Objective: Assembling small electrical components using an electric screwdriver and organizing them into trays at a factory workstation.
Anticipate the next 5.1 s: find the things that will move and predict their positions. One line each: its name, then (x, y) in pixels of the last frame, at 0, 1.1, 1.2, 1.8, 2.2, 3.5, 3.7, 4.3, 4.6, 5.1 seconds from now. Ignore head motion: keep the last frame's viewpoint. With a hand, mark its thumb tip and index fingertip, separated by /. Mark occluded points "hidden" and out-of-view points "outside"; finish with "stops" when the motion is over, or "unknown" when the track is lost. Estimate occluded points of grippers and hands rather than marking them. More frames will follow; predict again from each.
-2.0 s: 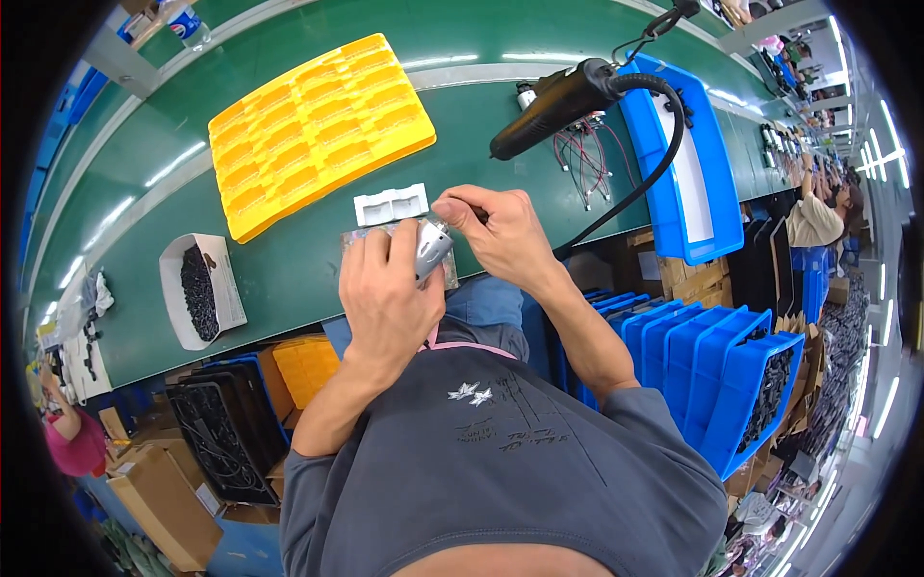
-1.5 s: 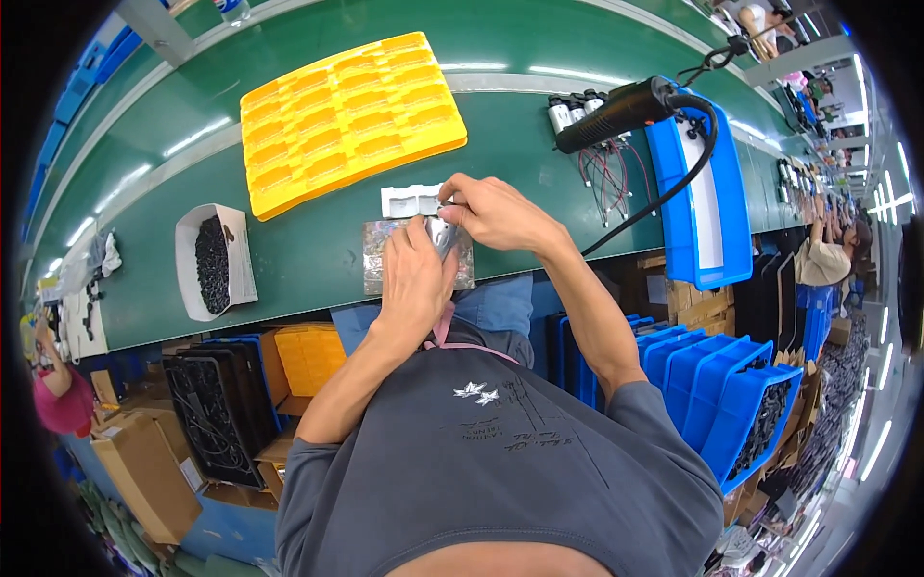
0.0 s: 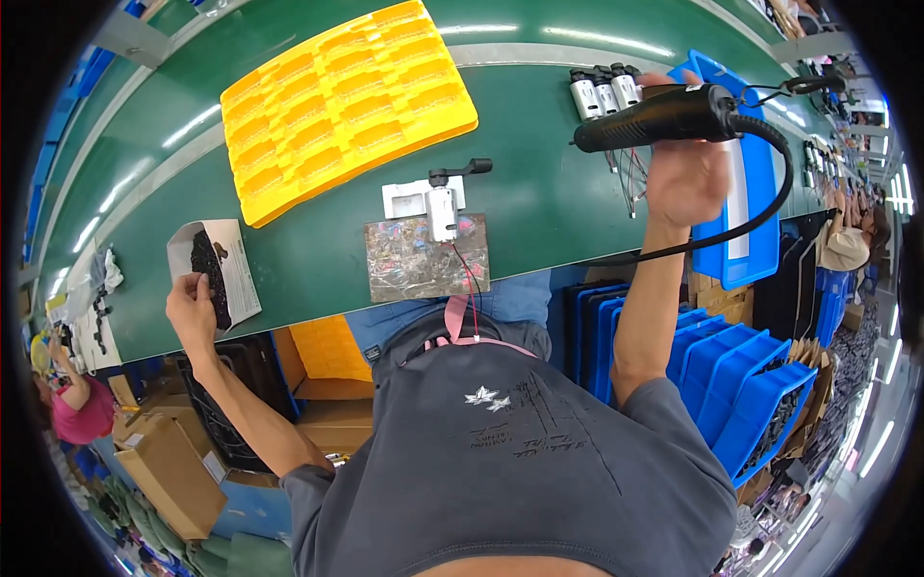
silver motor with wires: (442, 213) (442, 213) (442, 213) (414, 287) (440, 227) (433, 216) (416, 230) (430, 183) (473, 187) (630, 295)
black plastic crank arm: (461, 170) (461, 170) (461, 170) (461, 170) (461, 170) (461, 170) (427, 207) (429, 160) (478, 159) hidden
black electric screwdriver: (653, 118) (501, 223) (444, 294) (394, 184) (443, 106) (614, 169) (593, 199) (609, 305) (606, 356) (626, 346)
empty yellow tray: (346, 111) (346, 111) (346, 111) (346, 111) (346, 111) (346, 111) (346, 111) (346, 111) (346, 111) (481, 196)
left hand: (203, 274)/(201, 275) (417, 277)/(410, 273) (397, 352)/(388, 350) (405, 274)/(397, 257) (417, 214)/(424, 196) (452, 222)/(408, 178) (426, 245)/(394, 212) (439, 176)/(415, 171) (479, 180)/(451, 169) (402, 194)/(379, 184)
right hand: (714, 138)/(697, 75) (432, 254)/(440, 210) (393, 336)/(395, 296) (366, 236)/(362, 199) (402, 145)/(400, 110) (564, 173)/(582, 117) (536, 210)/(548, 157) (547, 312)/(558, 265) (546, 351)/(567, 305) (589, 337)/(618, 307)

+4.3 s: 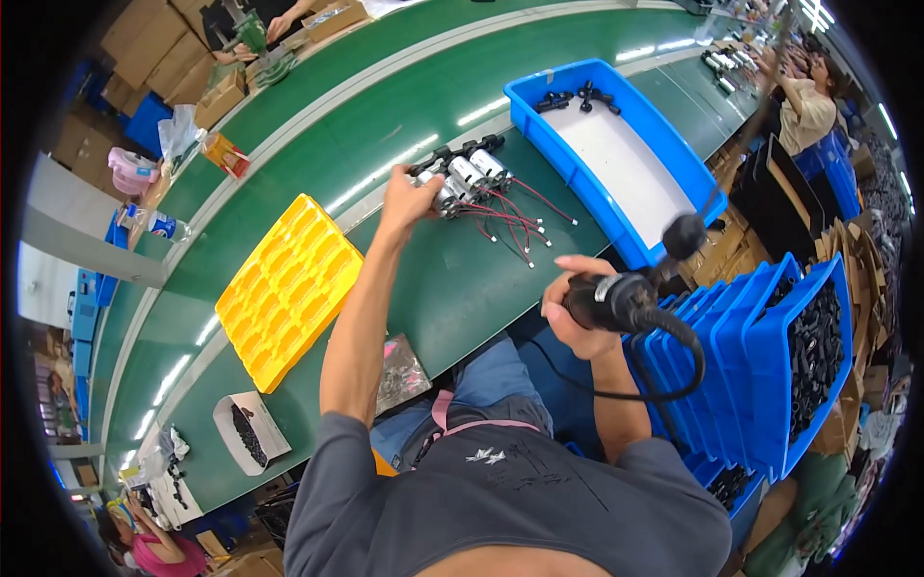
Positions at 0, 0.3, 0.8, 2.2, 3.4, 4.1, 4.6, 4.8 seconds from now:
silver motor with wires: (430, 183) (472, 187) (691, 441) stops
black plastic crank arm: (429, 160) (477, 160) hidden hidden hidden hidden hidden hidden
black electric screwdriver: (606, 301) (604, 352) (624, 344) (714, 459) (713, 438) (720, 440) (697, 475) hidden
empty yellow tray: (287, 291) (287, 291) (480, 196) (369, 238) (391, 270) (378, 259) stops
yellow tray of motors: hidden hidden (267, 292) (267, 292) (267, 292) (277, 297) (291, 293) (283, 300)
left hand: (439, 177)/(415, 172) (479, 181)/(450, 170) (402, 196)/(380, 185) (421, 316)/(422, 305) (420, 309)/(422, 307) (273, 352)/(267, 367) (279, 338)/(289, 345) (276, 344)/(283, 353)
right hand: (545, 310)/(556, 263) (544, 349)/(566, 302) (587, 335)/(616, 305) (689, 450)/(714, 429) (695, 428)/(721, 404) (670, 455)/(704, 428) (627, 533)/(679, 519) (493, 389)/(507, 364)

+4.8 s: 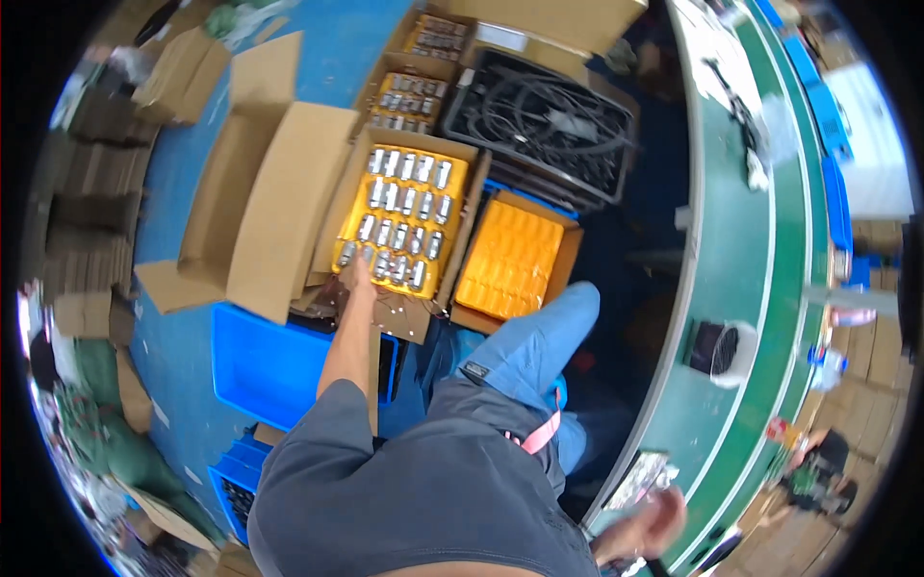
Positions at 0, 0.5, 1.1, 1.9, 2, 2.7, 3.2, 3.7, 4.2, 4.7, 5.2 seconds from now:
yellow tray of motors: (400, 216) (404, 217) (411, 216) (405, 242) (397, 246) (753, 402) (735, 422) (714, 416) (715, 416) (724, 424) (724, 424)
white box of black screws: (720, 351) (720, 351) (720, 351) (720, 351) (720, 351) (720, 351) (720, 351) (720, 351) (720, 351) (727, 350) (738, 289)
left hand: (358, 251)/(354, 261) (376, 263)/(377, 255) (363, 263)/(377, 256) (352, 249)/(332, 262) (336, 252)/(313, 263) (796, 329)/(797, 307) (773, 385)/(775, 367) (756, 376)/(751, 360) (755, 377)/(747, 356) (731, 313)/(738, 299) (736, 239)/(740, 236)
right hand: (658, 500)/(676, 492) (450, 198)/(447, 176) (435, 168)/(459, 159) (447, 189)/(454, 197) (441, 197)/(447, 208) (741, 474)/(728, 472) (717, 483)/(704, 479) (682, 482)/(664, 483) (676, 482)/(660, 483) (697, 475)/(698, 488) (696, 467)/(706, 465)

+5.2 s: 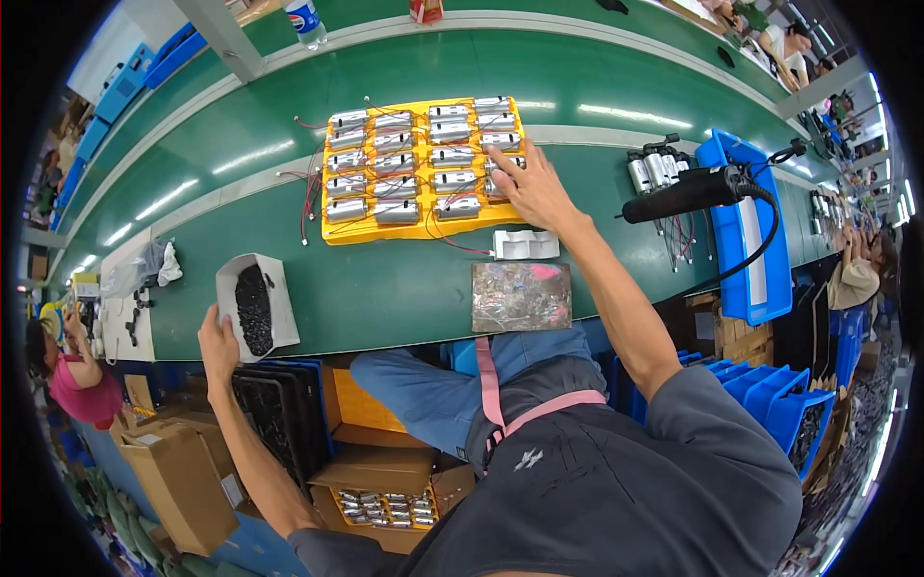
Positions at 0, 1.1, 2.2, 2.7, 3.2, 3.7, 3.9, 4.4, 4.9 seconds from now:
yellow tray of motors: (385, 508) (391, 510) (383, 508) (404, 514) (397, 528) (372, 546) (356, 511) (404, 147) (427, 152)
left hand: (225, 316)/(221, 305) (443, 507)/(448, 512) (431, 519)/(445, 519) (458, 528)/(465, 523) (441, 557)/(452, 551) outside (281, 573)/(289, 574) (249, 74)/(228, 109) (318, 95)/(313, 109)
right hand: (494, 176)/(488, 149) (325, 373)/(291, 375) (345, 499)/(349, 480) (361, 507)/(363, 498) (355, 499)/(356, 492) (318, 493)/(322, 482) (350, 426)/(348, 408) (521, 164)/(522, 142) (540, 200)/(551, 185)

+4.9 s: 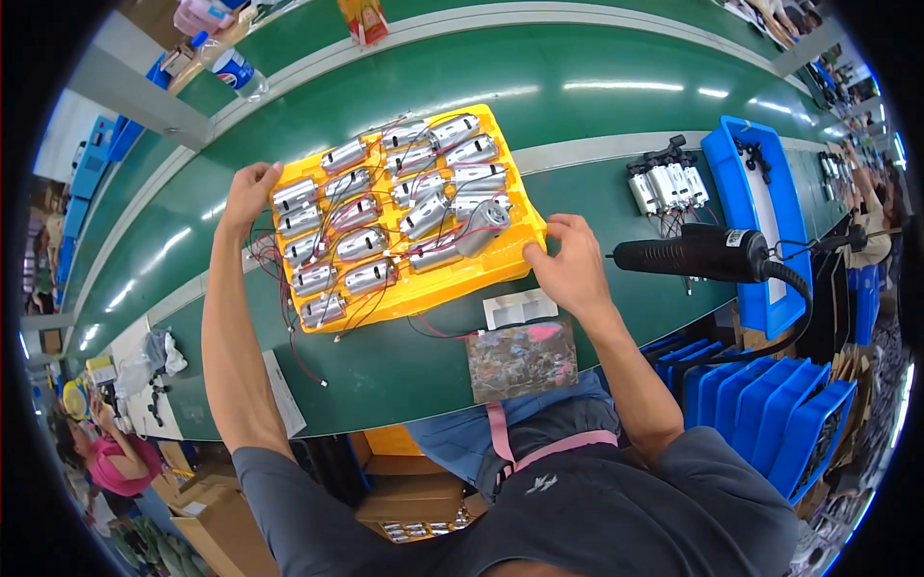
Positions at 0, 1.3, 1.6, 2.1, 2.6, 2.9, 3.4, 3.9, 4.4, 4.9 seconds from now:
silver motor with wires: (484, 226) hidden (497, 229) (497, 275) (594, 412) (639, 419) (681, 415) (552, 418) (586, 409) (562, 437)
black plastic crank arm: hidden hidden hidden hidden hidden hidden hidden (714, 149) (791, 180) (617, 432)
left hand: (272, 163)/(272, 176) (502, 209)/(463, 168) (491, 210)/(469, 182) (466, 253)/(467, 237) (551, 407)/(521, 381) (604, 423)/(582, 397) (678, 430)/(676, 398) (556, 407)/(547, 399) (594, 407)/(577, 386) (586, 420)/(560, 400)
right hand: (538, 251)/(548, 226) (698, 448)/(658, 324) outside/(627, 531) (618, 454)/(602, 440) (595, 426)/(568, 396) (647, 407)/(633, 399) (718, 392)/(715, 375) (713, 155)/(710, 142) (794, 189)/(784, 179) (595, 424)/(588, 401)

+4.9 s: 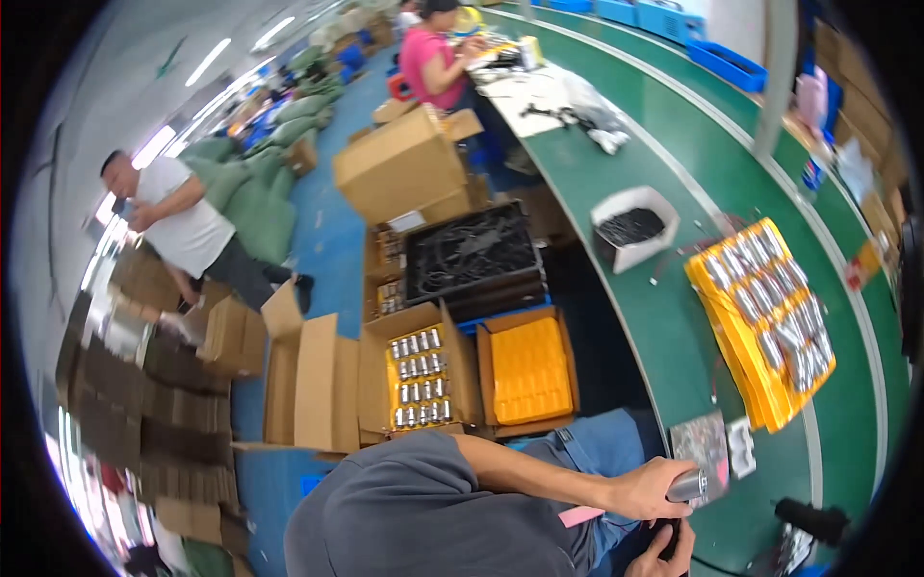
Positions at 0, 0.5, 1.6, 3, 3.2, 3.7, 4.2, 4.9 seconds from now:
black electric screwdriver: (811, 519) (811, 519) (811, 519) (811, 519) (811, 519) (811, 519) (811, 519) (797, 542)
white box of black screws: (632, 228) (632, 228) (632, 228) (632, 228) (632, 228) (617, 218) (650, 262) (672, 286)
silver motor with wires: (687, 486) (672, 470) (693, 503) (736, 461) stops
black plastic crank arm: (670, 541) (688, 499) (743, 517) (758, 452) (769, 454) stops
left hand: (688, 507)/(699, 481) (671, 489)/(676, 464) (685, 502)/(725, 488) (722, 478)/(748, 438) (656, 223)/(649, 204) (630, 227)/(608, 222) (669, 256)/(657, 249) (695, 325)/(689, 314)
right hand: (667, 522)/(694, 507) (681, 499)/(691, 486) (734, 505)/(728, 496) (752, 453)/(755, 448) (761, 464)/(772, 448) unknown

